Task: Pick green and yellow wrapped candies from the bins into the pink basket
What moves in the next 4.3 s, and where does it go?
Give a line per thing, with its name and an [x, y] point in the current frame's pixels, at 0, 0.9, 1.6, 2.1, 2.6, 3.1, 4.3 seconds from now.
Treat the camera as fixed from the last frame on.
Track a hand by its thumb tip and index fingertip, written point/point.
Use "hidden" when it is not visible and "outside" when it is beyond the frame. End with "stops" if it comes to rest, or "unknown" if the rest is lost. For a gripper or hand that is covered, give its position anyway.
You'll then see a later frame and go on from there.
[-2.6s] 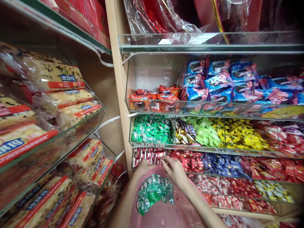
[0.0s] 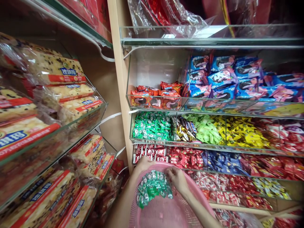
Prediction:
green wrapped candy: hidden hidden [149, 134] [149, 135] [157, 162] [162, 174] hidden
right hand: [168, 168]/[167, 174] [151, 140]/[149, 138] [150, 136]/[150, 133] [149, 135]/[150, 135] [160, 161]/[161, 162] [164, 171]/[161, 174] [160, 155]/[156, 154]

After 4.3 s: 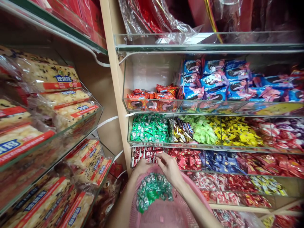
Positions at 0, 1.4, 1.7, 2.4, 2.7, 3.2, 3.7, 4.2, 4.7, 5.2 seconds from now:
pink plastic basket: [168, 203] [169, 207] [169, 208] [169, 208] [169, 207] [168, 204] [169, 201] [169, 202] [170, 210] [169, 210]
green wrapped candy: hidden [162, 171] [167, 178] [166, 190] [166, 190] hidden hidden hidden hidden hidden
green wrapped candy: hidden hidden hidden hidden hidden hidden hidden [154, 132] [156, 147] [168, 185]
right hand: [158, 157]/[154, 157] [163, 170]/[164, 176] [169, 177]/[169, 180] [166, 179]/[167, 186] [164, 179]/[167, 187] [159, 164]/[163, 175] [153, 136]/[154, 134] [157, 133]/[156, 133] [159, 150]/[160, 154] [166, 180]/[169, 183]

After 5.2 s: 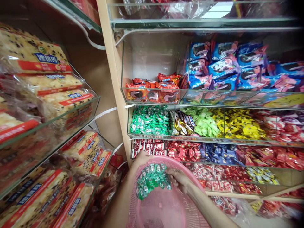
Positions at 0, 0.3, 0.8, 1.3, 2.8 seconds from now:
right hand: [166, 171]/[169, 174] [165, 171]/[168, 174] [163, 166]/[170, 176] [153, 135]/[151, 136] [155, 160]/[157, 161]

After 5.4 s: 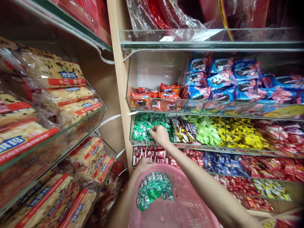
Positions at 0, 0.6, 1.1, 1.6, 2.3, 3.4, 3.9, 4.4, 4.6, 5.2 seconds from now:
pink plastic basket: [170, 203] [171, 207] [170, 209] [170, 209] [169, 205] [170, 203] [170, 205] [170, 211] [170, 213] [170, 210]
green wrapped candy: [151, 129] [150, 130] [161, 171] [166, 181] [167, 180] hidden hidden hidden hidden hidden
green wrapped candy: hidden hidden hidden hidden hidden hidden [158, 127] [155, 170] [158, 174] [153, 174]
right hand: [151, 130]/[152, 133] [146, 128]/[154, 134] [163, 169]/[169, 178] [164, 176]/[170, 185] [166, 171]/[172, 181] [158, 131]/[157, 130] [159, 127]/[159, 129] [157, 167]/[158, 168] [158, 171]/[161, 174] [156, 170]/[155, 170]

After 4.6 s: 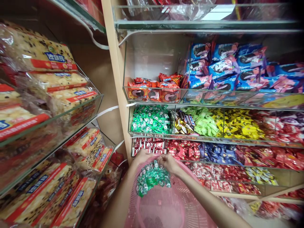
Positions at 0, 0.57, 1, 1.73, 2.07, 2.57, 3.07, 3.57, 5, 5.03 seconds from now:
green wrapped candy: hidden hidden hidden hidden hidden [161, 119] [154, 147] [157, 162] hidden hidden
right hand: [156, 161]/[159, 164] [154, 160]/[153, 160] [152, 172]/[151, 167] [154, 147]/[153, 148] [163, 127]/[162, 128] [162, 124]/[160, 125] [159, 146]/[157, 148] [160, 160]/[160, 163] [153, 173]/[153, 170] [152, 176]/[152, 174]

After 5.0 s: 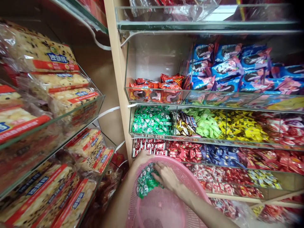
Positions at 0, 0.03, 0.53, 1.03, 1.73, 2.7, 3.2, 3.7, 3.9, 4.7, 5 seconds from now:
right hand: [154, 174]/[154, 172] [153, 177]/[153, 175] [145, 198]/[146, 195] [142, 197]/[141, 201] [150, 170]/[149, 170] unknown

